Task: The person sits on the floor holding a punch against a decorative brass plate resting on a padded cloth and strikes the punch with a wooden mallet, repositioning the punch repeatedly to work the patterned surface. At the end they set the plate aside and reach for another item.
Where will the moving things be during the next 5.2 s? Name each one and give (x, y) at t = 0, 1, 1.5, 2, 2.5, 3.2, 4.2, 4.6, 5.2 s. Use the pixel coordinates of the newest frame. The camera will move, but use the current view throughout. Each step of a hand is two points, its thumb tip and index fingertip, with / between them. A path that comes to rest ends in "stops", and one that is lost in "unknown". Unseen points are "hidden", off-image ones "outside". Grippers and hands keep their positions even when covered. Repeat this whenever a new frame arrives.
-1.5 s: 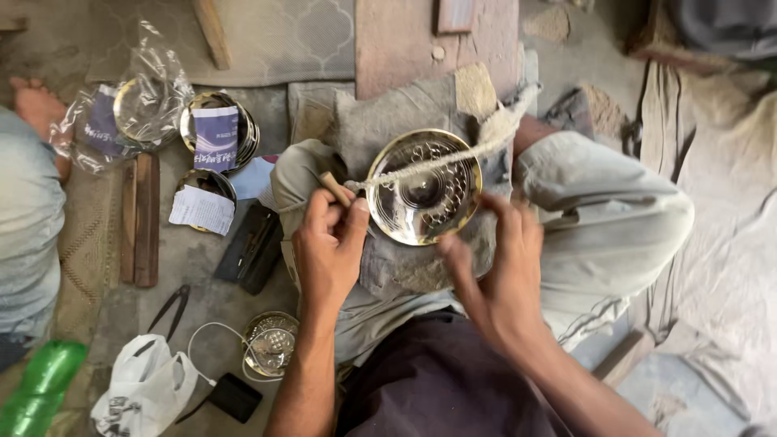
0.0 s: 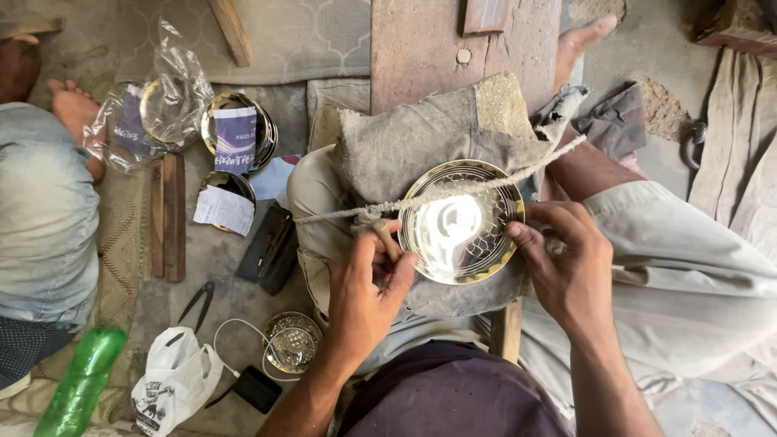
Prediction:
decorative brass plate: (461, 222) (464, 226) (464, 226) (464, 226) (464, 226) (452, 307) (401, 237) (435, 219) (428, 212)
small punch: (387, 239) (377, 240) (346, 233) (336, 238) (352, 193) (294, 195) (306, 260) (380, 230) (369, 227)
knotted rope strap: (443, 194) (443, 194) (463, 175) (443, 202) (435, 197) (418, 202) (403, 238) (430, 216) (426, 214)
dark grey rag: (613, 121) (623, 106) outside (628, 60) hidden hidden (645, 110) stops
left hand: (413, 255)/(397, 226) (406, 245)/(386, 222) (375, 234)/(353, 218) (367, 237)/(345, 225) (347, 196)/(348, 179) (329, 222)/(323, 213) (346, 279)/(293, 227) (400, 270)/(362, 198) (390, 239)/(355, 190)
right hand: (513, 223)/(526, 209) (607, 97)/(634, 78) outside outside (602, 40)/(594, 21) (457, 382)/(457, 361) (421, 292)/(456, 235) (472, 260)/(484, 174) (477, 229)/(499, 214)

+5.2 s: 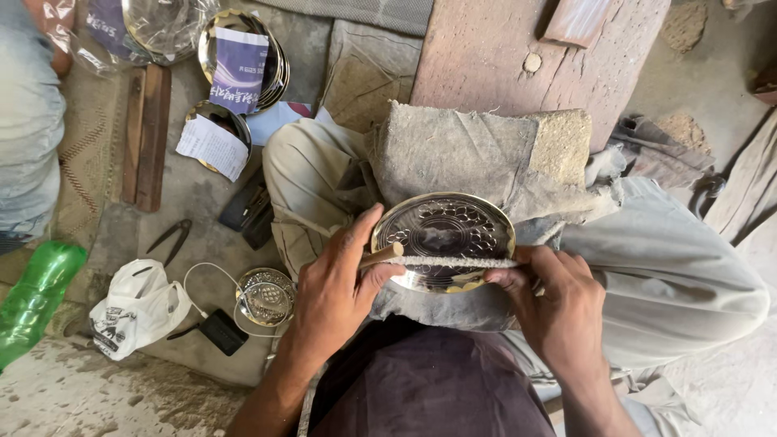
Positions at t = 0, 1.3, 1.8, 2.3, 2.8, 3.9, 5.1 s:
decorative brass plate: (443, 242) (448, 253) (450, 263) (450, 263) (450, 263) (450, 263) (456, 266)
small punch: (382, 255) (397, 253) (337, 279) (330, 334) (379, 287) (429, 254) hidden
wooden mallet: hidden hidden hidden hidden (730, 380) (535, 236) (488, 265)
knotted rope strap: (449, 262) (444, 243) (406, 281) stops
left hand: (402, 270)/(377, 211) (407, 248)/(387, 213) (337, 296)/(330, 268) (356, 349)/(339, 334) (405, 310)/(389, 277) (447, 273)/(427, 259) (451, 256)/(423, 224)
right hand: (491, 275)/(516, 264) (488, 259)/(518, 216) (515, 290)/(535, 261) (451, 303)/(470, 258) (662, 417)/(695, 373) (592, 259)/(600, 206) (503, 306)/(523, 267)

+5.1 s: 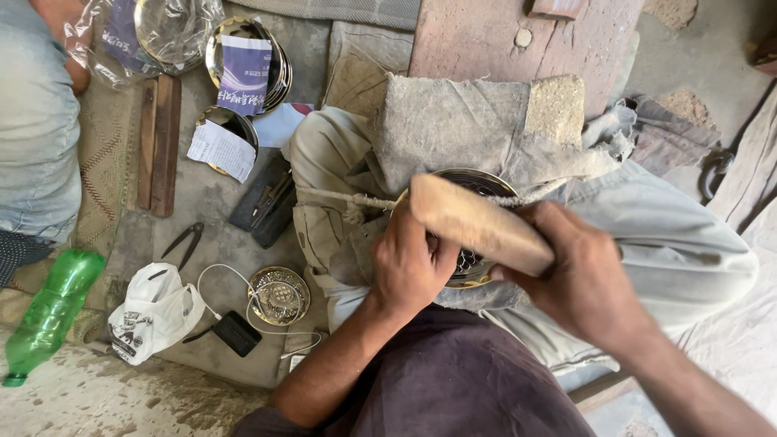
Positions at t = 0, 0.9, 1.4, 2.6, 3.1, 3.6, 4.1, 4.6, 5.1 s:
decorative brass plate: (459, 227) (464, 197) (465, 183) stops
small punch: hidden (424, 187) (460, 178) (473, 183) (438, 192) (475, 190) (433, 178) (456, 178) (515, 220)
wooden mallet: (492, 231) (516, 193) (650, 125) (601, 161) (541, 163) (598, 177) (631, 153) (568, 159) (623, 262)
left hand: (454, 221)/(424, 190) (446, 207)/(432, 193) (472, 206)/(454, 167) (462, 201)/(463, 180) (455, 199)/(434, 189) (477, 217)/(470, 190) (455, 194)/(433, 184) (466, 201)/(452, 176) (478, 224)/(491, 212)
right hand: (509, 269)/(526, 229) (531, 241)/(564, 195) (611, 210)/(656, 151) (633, 194)/(641, 144) (615, 168)/(596, 120) (636, 216)/(642, 167) (654, 201)/(659, 151) (643, 196)/(627, 146) (607, 300)/(627, 266)

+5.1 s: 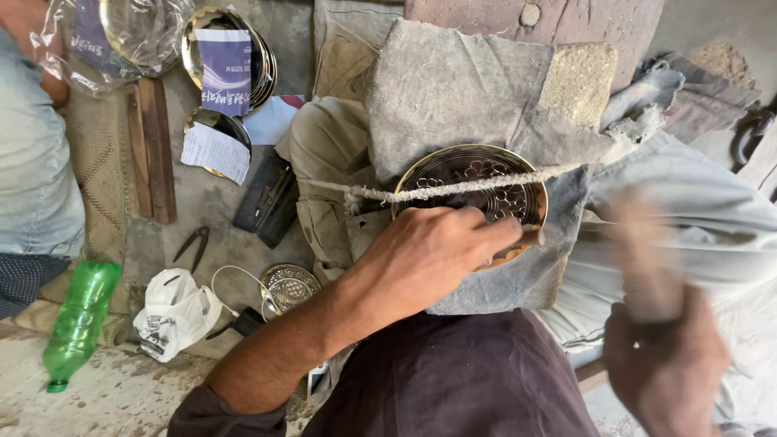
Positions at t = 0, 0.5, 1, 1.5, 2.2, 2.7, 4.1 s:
small punch: (527, 237) (495, 204) (427, 197) (363, 190) (526, 210) (528, 208) (551, 264)
wooden mallet: (647, 267) (710, 194) (554, 207) (557, 127) (688, 257) (629, 204) (692, 310)
left hand: (486, 242)/(500, 228) (467, 224)/(482, 195) (443, 223)/(423, 216) (374, 209)/(361, 194) (513, 243)/(532, 192) (498, 218)/(522, 192) (513, 254)/(550, 248)
right hand: (629, 308)/(651, 273) (642, 265)/(672, 232) (646, 224)/(620, 175) (533, 203)/(582, 171) (629, 305)/(687, 267) (689, 237)/(716, 196) (617, 313)/(632, 304)

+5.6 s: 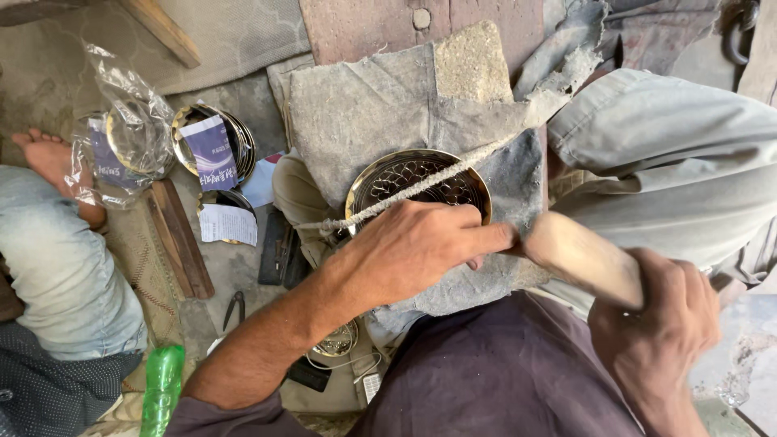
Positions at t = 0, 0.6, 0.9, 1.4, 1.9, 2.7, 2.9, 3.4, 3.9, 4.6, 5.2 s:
decorative brass plate: (419, 197) (419, 197) (419, 197) (419, 197) (414, 212) stops
small punch: (515, 248) (459, 194) (417, 210) (340, 212) (323, 221) (386, 211) (399, 206) (388, 217) (404, 231) (435, 188) (461, 191)
wooden mallet: (592, 263) (598, 151) (510, 158) (541, 165) (482, 91) (521, 55) (466, 126) (398, 120) (417, 166) (595, 102) (564, 158)
left hand: (475, 247)/(502, 238) (457, 233)/(446, 193) (439, 225)/(412, 212) (370, 223)/(338, 204) (342, 234)/(311, 209) (413, 219)/(390, 209) (420, 215)/(397, 211) (420, 222)/(398, 232) (425, 226)/(400, 230) (453, 213)/(429, 178) (457, 223)/(446, 193)
right hand: (615, 265)/(643, 251) (631, 192)/(619, 142) (597, 147)/(560, 104) (510, 221)/(551, 167) (483, 170)/(505, 124) (571, 107)/(563, 30) (545, 75)/(502, 47) (487, 89)/(434, 61) (487, 98)/(446, 98) (675, 163)/(653, 86) (638, 180)/(612, 139)

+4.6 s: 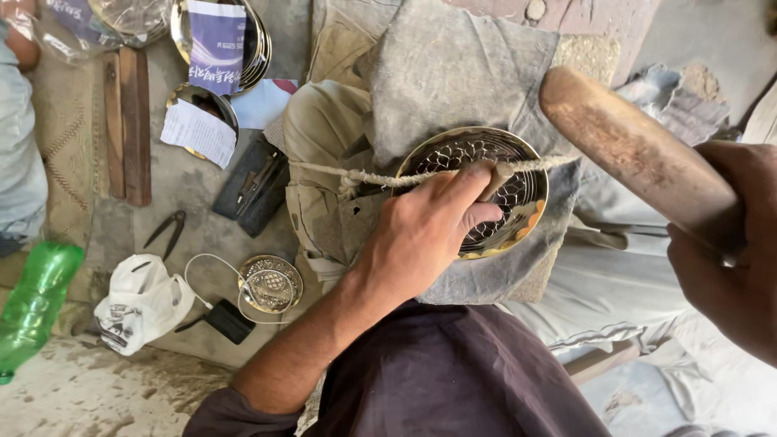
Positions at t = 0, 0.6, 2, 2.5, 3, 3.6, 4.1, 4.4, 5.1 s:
small punch: (497, 180) (513, 193) (500, 182) (427, 200) (468, 183) (505, 188) (448, 203) (463, 187) (550, 239)
wooden mallet: (649, 160) (608, 199) (716, 181) (484, 132) (589, 133) (650, 172) (540, 157) (601, 77) (705, 264)
left hand: (502, 210)/(497, 168) (494, 221)/(500, 189) (491, 218)/(493, 172) (456, 209)/(430, 215) (488, 205)/(467, 186) (481, 210)/(495, 186) (472, 210)/(445, 202) (489, 210)/(462, 200) (503, 236)/(526, 228)
right hand: (694, 237)/(707, 167) (664, 240)/(660, 197) (663, 219)/(667, 165) (567, 134)/(545, 89) (680, 168)/(657, 118) (682, 204)/(681, 166) (617, 143)/(585, 97) (687, 151)/(648, 98) (625, 292)/(659, 263)

